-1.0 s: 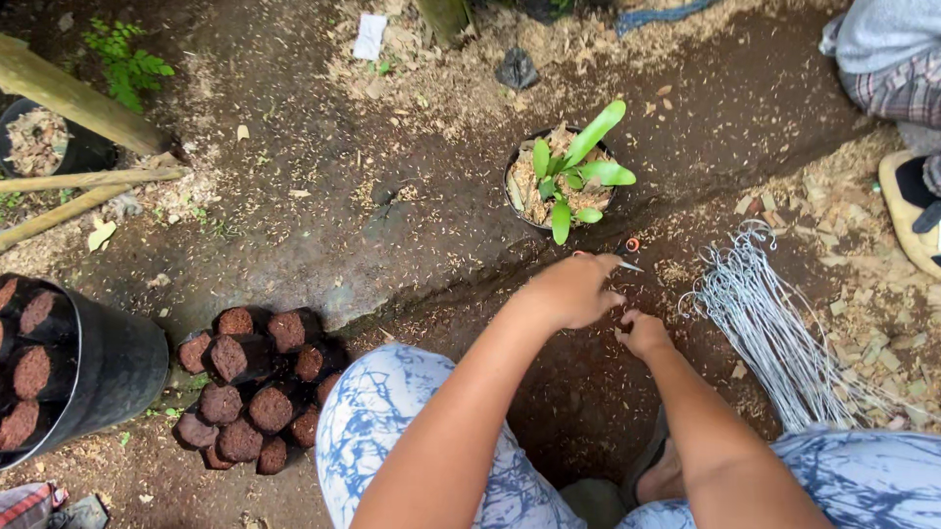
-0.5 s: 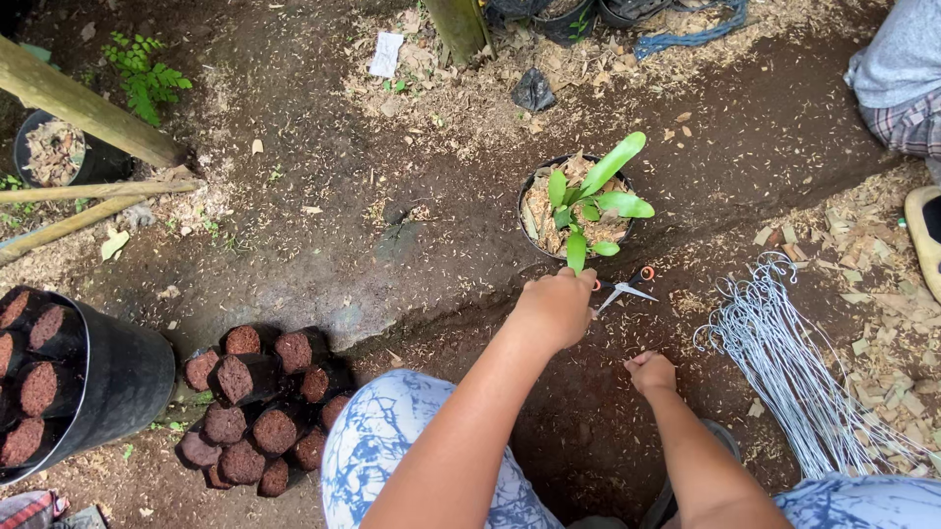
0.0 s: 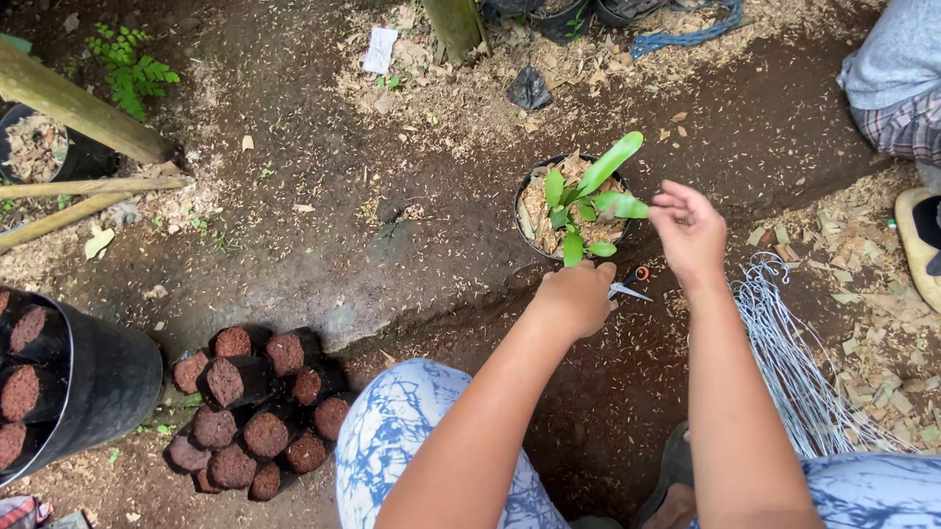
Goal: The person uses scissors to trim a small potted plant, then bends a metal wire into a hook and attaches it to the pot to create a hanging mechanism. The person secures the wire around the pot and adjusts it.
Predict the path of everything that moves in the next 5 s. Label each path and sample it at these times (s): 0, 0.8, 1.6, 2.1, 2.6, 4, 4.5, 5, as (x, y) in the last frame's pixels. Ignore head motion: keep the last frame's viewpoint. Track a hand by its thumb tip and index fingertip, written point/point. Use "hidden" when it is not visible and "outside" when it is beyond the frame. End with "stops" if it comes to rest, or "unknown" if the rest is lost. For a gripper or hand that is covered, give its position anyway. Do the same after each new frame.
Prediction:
scissors with black and orange handles: (620, 285) (620, 285) (620, 285) (620, 285) (718, 348) (727, 401) (699, 364) (661, 430)
left hand: (609, 307)/(603, 278) (569, 304)/(561, 272) (586, 337)/(580, 307) (566, 340)/(599, 297) (555, 375)/(558, 326) (619, 284)/(582, 277) (580, 249)/(571, 247) (552, 268)/(568, 286)
right hand: (658, 215)/(665, 197) (635, 322)/(620, 312) (635, 355)/(638, 335) (635, 328)/(643, 321) (621, 328)/(632, 304) (636, 231)/(640, 232) (682, 237)/(611, 234) (630, 253)/(592, 252)

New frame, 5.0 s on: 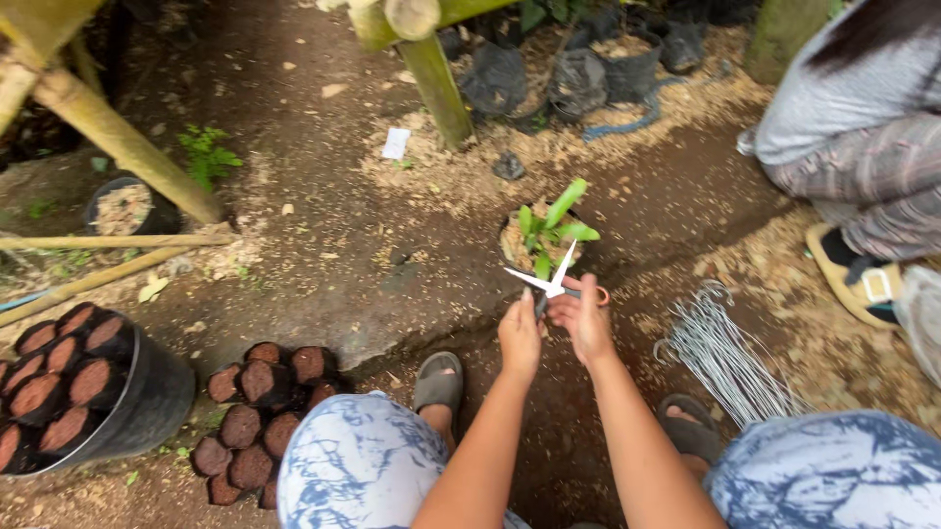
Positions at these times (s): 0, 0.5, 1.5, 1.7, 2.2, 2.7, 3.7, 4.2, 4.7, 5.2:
scissors with black and orange handles: (554, 289) (601, 293) (640, 323) (636, 325) (623, 333) (620, 332) (616, 309) (606, 285) (603, 271) (601, 270)
small green plant in black pot: (540, 240) (540, 240) (540, 240) (540, 245) (543, 235) (544, 235) (552, 230) (553, 225) stops
left hand: (527, 292)/(543, 309) (574, 298)/(579, 306) (493, 276)/(503, 260) (501, 271)/(509, 265) (547, 284)/(553, 279) (539, 297)/(541, 281) (559, 276)/(563, 264) (562, 263)/(558, 251) (562, 257)/(559, 248) (562, 252)/(561, 246)
right hand: (589, 280)/(561, 283) (590, 284)/(574, 287) (634, 316)/(627, 317) (624, 320)/(622, 319) (603, 330)/(603, 329) (600, 328)/(598, 328) (596, 301)/(596, 301) (585, 278)/(585, 277) (581, 263)/(582, 259) (587, 258)/(580, 270)

